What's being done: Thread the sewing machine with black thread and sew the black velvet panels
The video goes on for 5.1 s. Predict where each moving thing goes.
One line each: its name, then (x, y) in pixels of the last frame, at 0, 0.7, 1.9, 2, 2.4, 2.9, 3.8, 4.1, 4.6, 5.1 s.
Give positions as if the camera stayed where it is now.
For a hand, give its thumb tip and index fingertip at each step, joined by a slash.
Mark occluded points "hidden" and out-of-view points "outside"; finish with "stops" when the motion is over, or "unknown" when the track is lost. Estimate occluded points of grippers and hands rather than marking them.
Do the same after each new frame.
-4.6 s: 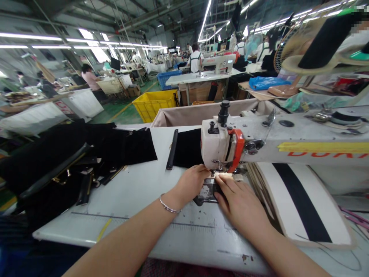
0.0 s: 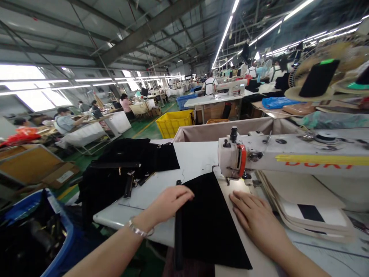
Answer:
black velvet panel with zipper: (209, 223) (215, 232) (215, 232) (216, 231) (215, 230) (214, 213) (211, 199) (210, 189) (208, 176) (208, 163)
beige lining panel: (245, 227) (253, 234) (252, 234) (252, 233) (252, 232) (247, 212) (244, 202) (242, 196) (240, 191) (237, 184)
left hand: (193, 200)/(196, 202) (225, 188)/(224, 187) (228, 194)/(229, 190) (228, 198)/(231, 190) (227, 197)/(231, 190) (229, 266)/(238, 258) (229, 250)/(237, 245) (227, 233)/(235, 230) (226, 208)/(232, 207) (223, 190)/(228, 190)
right hand: (237, 212)/(230, 198) (236, 208)/(232, 192) (235, 208)/(231, 191) (235, 207)/(232, 191) (236, 209)/(232, 193) (253, 253)/(242, 231) (253, 243)/(239, 224) (248, 236)/(237, 221) (244, 224)/(235, 208) (236, 205)/(232, 193)

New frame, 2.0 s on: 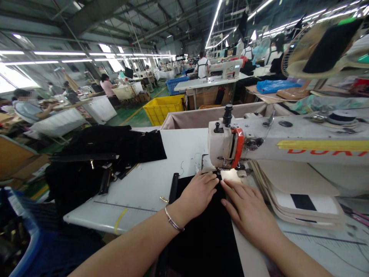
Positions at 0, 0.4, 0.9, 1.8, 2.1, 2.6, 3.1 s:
black velvet panel with zipper: (202, 231) (202, 229) (201, 211) (197, 194) (197, 183) (195, 167) (196, 153)
beige lining panel: (242, 231) (243, 229) (239, 209) (235, 197) (233, 190) (231, 183) (228, 176)
left hand: (218, 192)/(221, 183) (216, 191)/(221, 183) (216, 276)/(226, 264) (216, 255)/(225, 248) (215, 234)/(224, 230) (215, 204)/(221, 202) (212, 182)/(218, 182)
right hand: (225, 202)/(222, 184) (225, 204)/(222, 186) (243, 255)/(231, 231) (243, 243)/(228, 222) (239, 237)/(227, 219) (234, 220)/(225, 203) (226, 199)/(222, 185)

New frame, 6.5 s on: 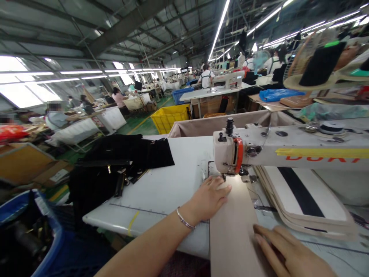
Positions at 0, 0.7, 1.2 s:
beige lining panel: (234, 227) (225, 211) (239, 221)
black velvet panel with zipper: (112, 150) (104, 149) (180, 210)
left hand: (228, 201)/(234, 189) (110, 153)/(113, 146) (139, 171)/(137, 160)
right hand: (254, 241)/(246, 226) (228, 215)/(224, 197) (231, 211)/(225, 196)

